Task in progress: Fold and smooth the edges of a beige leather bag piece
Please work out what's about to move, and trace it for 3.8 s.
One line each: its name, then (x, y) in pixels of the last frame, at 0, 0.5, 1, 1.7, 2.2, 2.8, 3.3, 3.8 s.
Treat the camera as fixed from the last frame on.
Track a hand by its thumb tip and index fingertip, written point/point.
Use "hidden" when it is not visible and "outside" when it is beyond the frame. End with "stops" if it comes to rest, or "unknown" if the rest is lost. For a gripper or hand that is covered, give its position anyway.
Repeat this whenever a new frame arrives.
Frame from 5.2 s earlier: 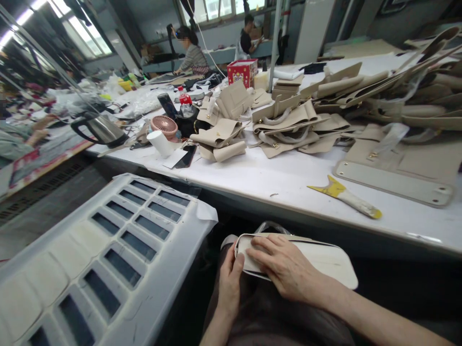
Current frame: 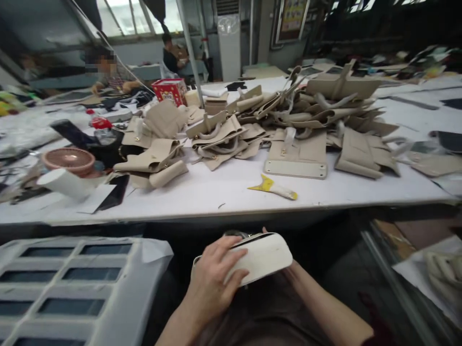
beige leather bag with cream base: (249, 259) (233, 264) (236, 263) (243, 271) (241, 271) (242, 271) (239, 269) (236, 265)
left hand: (241, 269)/(244, 250) (288, 270)/(286, 260) (278, 240)/(287, 236) (281, 236)/(286, 242) (278, 236)/(285, 241) (276, 238)/(284, 241) (271, 237)/(282, 239) (211, 248)/(219, 233)

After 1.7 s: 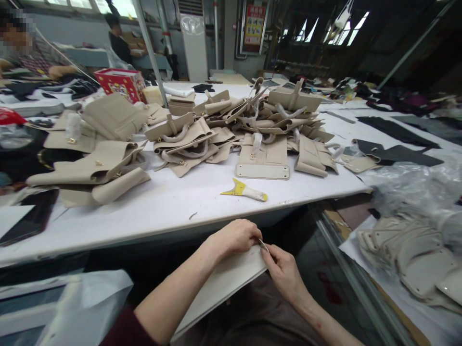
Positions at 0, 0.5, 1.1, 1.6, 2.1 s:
left hand: (255, 240)/(261, 245) (253, 240)/(260, 244) (251, 243)/(259, 244) (247, 243)/(257, 243) (182, 270)/(190, 249)
right hand: (263, 248)/(259, 258) (262, 252)/(256, 249) (260, 244)/(267, 261) (251, 246)/(255, 254) (248, 248)/(250, 253)

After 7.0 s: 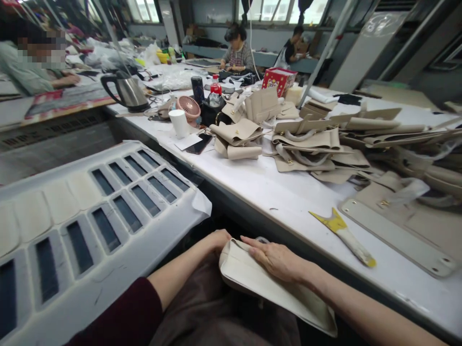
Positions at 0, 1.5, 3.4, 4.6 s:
beige leather bag with cream base: (274, 286) (277, 288) (272, 280) (285, 285)
right hand: (249, 249)/(242, 238) (308, 266)/(303, 259) (319, 314)/(311, 317) (276, 331)/(283, 304)

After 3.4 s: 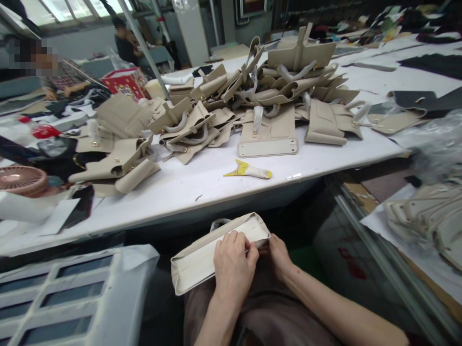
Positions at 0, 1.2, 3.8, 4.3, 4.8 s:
beige leather bag with cream base: (215, 254) (213, 252) (213, 253) (224, 248) (217, 252)
yellow notched scraper tool: (248, 170) (248, 170) (260, 182) hidden hidden
left hand: (248, 244)/(248, 251) (223, 265)/(224, 269) (158, 234)/(172, 222) (275, 199)/(275, 231) (262, 236)/(271, 233)
right hand: (267, 233)/(265, 240) (240, 281)/(228, 262) (263, 191)/(260, 189) unknown

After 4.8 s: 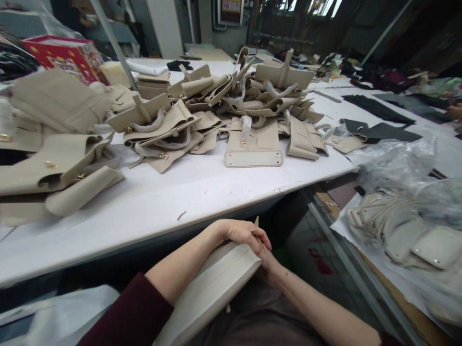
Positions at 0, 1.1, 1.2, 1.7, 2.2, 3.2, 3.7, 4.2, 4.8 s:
beige leather bag with cream base: (214, 288) (216, 283) (215, 283) (215, 282) (210, 284) (222, 285) (228, 279) (224, 283) (226, 283)
yellow notched scraper tool: hidden (276, 272) (274, 271) (273, 272) (264, 270) hidden hidden hidden (268, 223)
left hand: (265, 261)/(270, 254) (263, 256)/(270, 238) (263, 256)/(269, 237) (261, 256)/(269, 228) (262, 256)/(268, 217) (246, 236)/(244, 248) (246, 234)/(241, 253) (246, 236)/(242, 251) (247, 238)/(234, 219)

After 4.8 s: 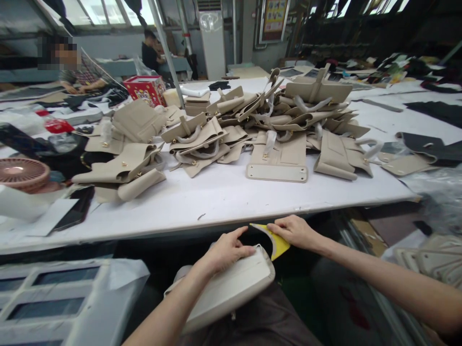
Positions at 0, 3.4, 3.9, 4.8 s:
beige leather bag with cream base: (227, 288) hidden hidden (210, 297)
yellow notched scraper tool: (278, 240) (160, 274) (162, 274) (170, 274)
right hand: (267, 228)/(279, 240) (135, 317)/(158, 284) (139, 316)/(162, 284) (142, 303)/(166, 282)

